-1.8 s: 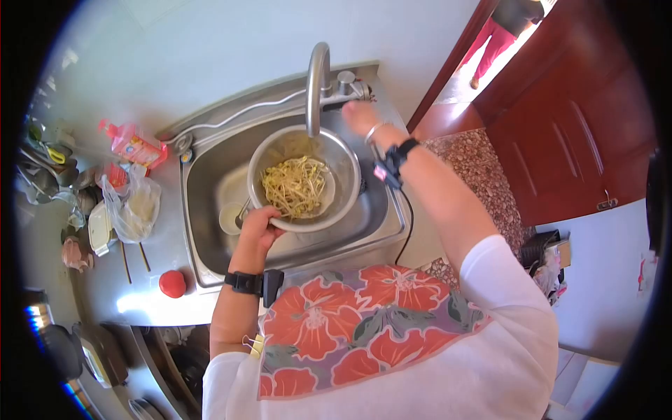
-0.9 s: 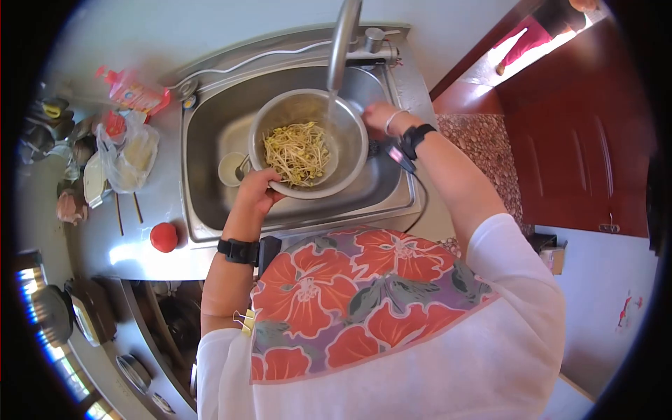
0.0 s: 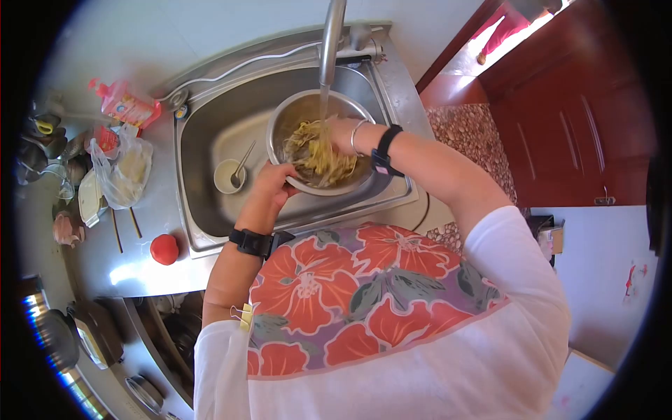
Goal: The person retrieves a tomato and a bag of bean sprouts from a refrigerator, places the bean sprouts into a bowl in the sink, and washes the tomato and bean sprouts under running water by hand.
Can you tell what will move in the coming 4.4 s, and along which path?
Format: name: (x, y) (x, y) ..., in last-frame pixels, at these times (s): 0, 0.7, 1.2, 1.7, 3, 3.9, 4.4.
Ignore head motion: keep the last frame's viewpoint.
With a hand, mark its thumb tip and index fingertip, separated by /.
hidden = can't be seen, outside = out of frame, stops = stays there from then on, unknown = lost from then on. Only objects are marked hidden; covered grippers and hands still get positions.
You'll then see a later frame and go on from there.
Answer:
stainless steel bowl: (322, 142) (302, 131) (301, 132) (269, 126) (245, 116) (279, 141) (304, 133)
bunch of bean sprouts: (318, 153) (303, 136) (312, 138) (275, 128) (250, 121) (279, 162) (302, 151)
left hand: (294, 172)/(292, 153) (268, 168)/(266, 166) (260, 166)/(267, 158) (252, 169)/(266, 165) (250, 155)/(269, 147) (217, 194)/(224, 196) (240, 114)/(239, 108)
right hand: (339, 163)/(329, 159) (348, 143)/(351, 153) (335, 155)/(329, 149) (313, 140)/(312, 114) (310, 126)/(306, 84) (321, 153)/(317, 152) (345, 150)/(340, 147)

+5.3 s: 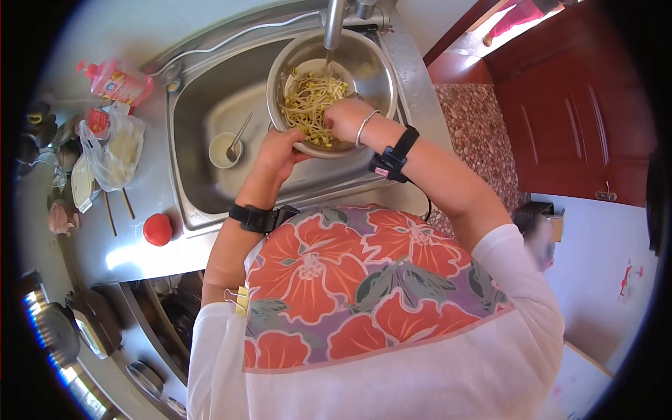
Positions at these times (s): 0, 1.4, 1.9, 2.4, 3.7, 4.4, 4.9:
stainless steel bowl: (332, 93) (324, 100) (325, 100) (324, 102) (321, 108) stops
bunch of bean sprouts: (312, 105) (311, 113) (308, 113) (308, 117) (310, 123) stops
left hand: (303, 134)/(307, 123) (298, 138)/(301, 123) (297, 139)/(302, 130) (298, 140)/(302, 129) (296, 144)/(301, 136) stops
right hand: (336, 126)/(331, 126) (339, 105)/(336, 106) (331, 139)/(330, 138) (337, 138)/(331, 137) (339, 116)/(338, 116) (336, 130)/(332, 127) (334, 127)/(331, 128)

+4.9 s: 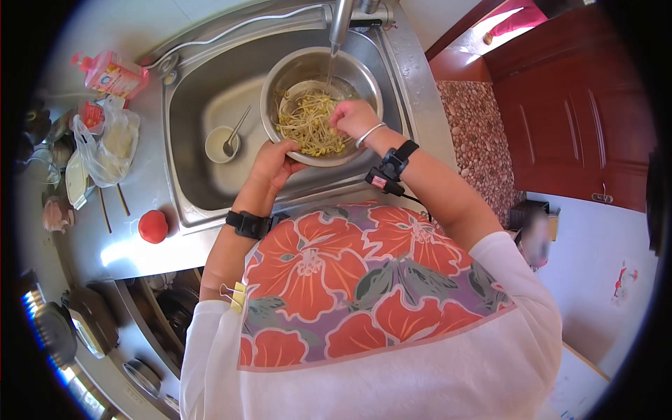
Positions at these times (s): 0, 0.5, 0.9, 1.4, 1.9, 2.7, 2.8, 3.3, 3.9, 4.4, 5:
stainless steel bowl: (321, 106) (309, 106) (271, 96) (254, 111) (275, 117) (302, 119) (305, 122) (312, 124) stops
bunch of bean sprouts: (311, 123) (310, 124) (272, 110) (258, 124) (275, 130) (297, 130) (301, 130) (310, 129) (310, 129) (310, 129) (318, 125)
left hand: (297, 144)/(302, 137) (289, 146)/(293, 137) (256, 140)/(257, 128) (240, 157)/(240, 144) (257, 163)/(259, 150) (284, 154)/(288, 145) (290, 151)/(294, 144) (311, 131)/(310, 122) (334, 162)/(338, 171) (307, 146)/(304, 145) (310, 119)/(310, 122)
right hand: (336, 124)/(333, 125) (365, 106)/(357, 104) (360, 102)/(355, 99) (344, 107)/(343, 107) (326, 133)/(322, 128) (345, 117)/(347, 118) (342, 117)/(342, 116) (331, 133)/(328, 131) (338, 161)/(340, 161) (375, 145)/(373, 144) (374, 141)/(372, 140)

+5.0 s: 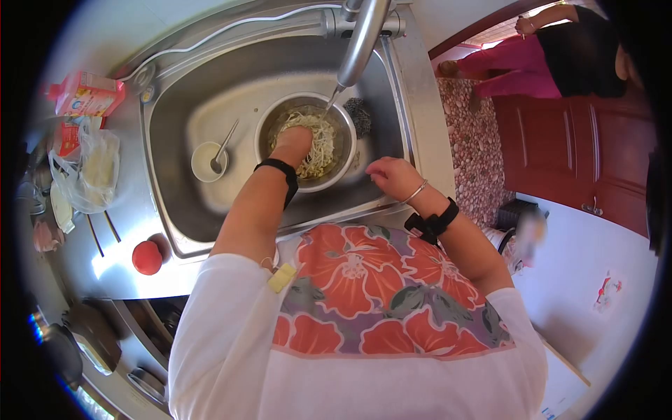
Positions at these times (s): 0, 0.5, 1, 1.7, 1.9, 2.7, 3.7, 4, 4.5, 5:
bunch of bean sprouts: (312, 145) (306, 143) (306, 143) (306, 143) (306, 143) (306, 143) (310, 147) (311, 154) (310, 155) (312, 159)
left hand: (303, 138)/(303, 139) (323, 151)/(321, 152) (306, 138)/(309, 142) (281, 180)/(286, 178) (274, 183)/(278, 182) (213, 185)/(215, 179) (315, 166)/(312, 148) (307, 160)/(309, 145) (308, 157)/(302, 139) (313, 162)/(307, 142)
right hand: (375, 175)/(372, 173) (324, 156)/(321, 150) (329, 165)/(329, 160) (423, 31)/(423, 6) (424, 21)/(426, 9) (398, 119)/(392, 105) (342, 179)/(338, 176) (343, 168)/(338, 165) (346, 148)/(343, 143) (336, 152)/(337, 146)

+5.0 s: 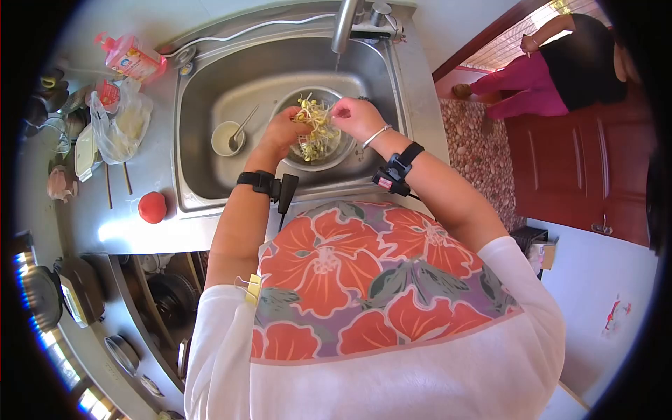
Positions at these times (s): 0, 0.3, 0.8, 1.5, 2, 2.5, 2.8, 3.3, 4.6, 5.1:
bunch of bean sprouts: (313, 126) (313, 125) (309, 123) (309, 126) (304, 122) (303, 123) (304, 126) (299, 121) (316, 134) (315, 125)
left hand: (313, 128)/(311, 113) (313, 128)/(311, 113) (302, 125)/(303, 110) (305, 127)/(304, 113) (300, 123)/(300, 112) (302, 121)/(301, 111) (305, 115)/(302, 111) (299, 122)/(298, 114) (317, 132)/(313, 125) (316, 130)/(310, 123)
right hand: (334, 120)/(335, 116) (340, 121)/(339, 116) (356, 108)/(350, 102) (335, 110)/(336, 110) (332, 113)/(330, 112) (320, 120)/(320, 117) (317, 125)/(321, 124) (339, 129)/(339, 123) (321, 118)/(313, 110) (331, 101)/(331, 100)

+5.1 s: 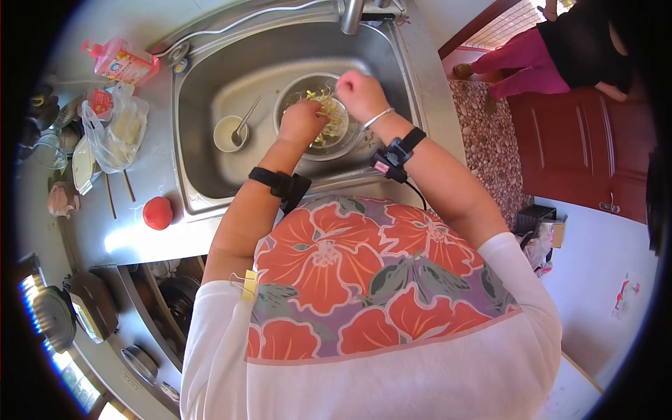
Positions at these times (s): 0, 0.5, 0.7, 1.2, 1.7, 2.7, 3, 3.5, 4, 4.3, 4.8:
bunch of bean sprouts: (323, 113) (324, 111) (323, 112) (322, 108) (322, 110) (323, 110) (323, 111) (314, 114) (311, 106) (307, 105) (316, 113)
left hand: (326, 119)/(319, 112) (324, 121)/(320, 113) (323, 122)/(321, 114) (319, 122)/(318, 115) (318, 118)/(319, 93) (315, 112)/(317, 102) (318, 113)/(320, 100) (308, 109)/(311, 100) (290, 91)/(307, 81) (283, 91)/(301, 81) (307, 92)/(319, 88)
right hand: (340, 88)/(340, 86) (333, 101)/(329, 99) (332, 100)/(331, 100) (357, 89)/(357, 92) (341, 91)/(340, 92) (339, 102)/(335, 97) (338, 103)/(336, 101) (368, 121)/(370, 122) (346, 99)/(325, 80) (333, 99)/(326, 94) (333, 103)/(326, 100)

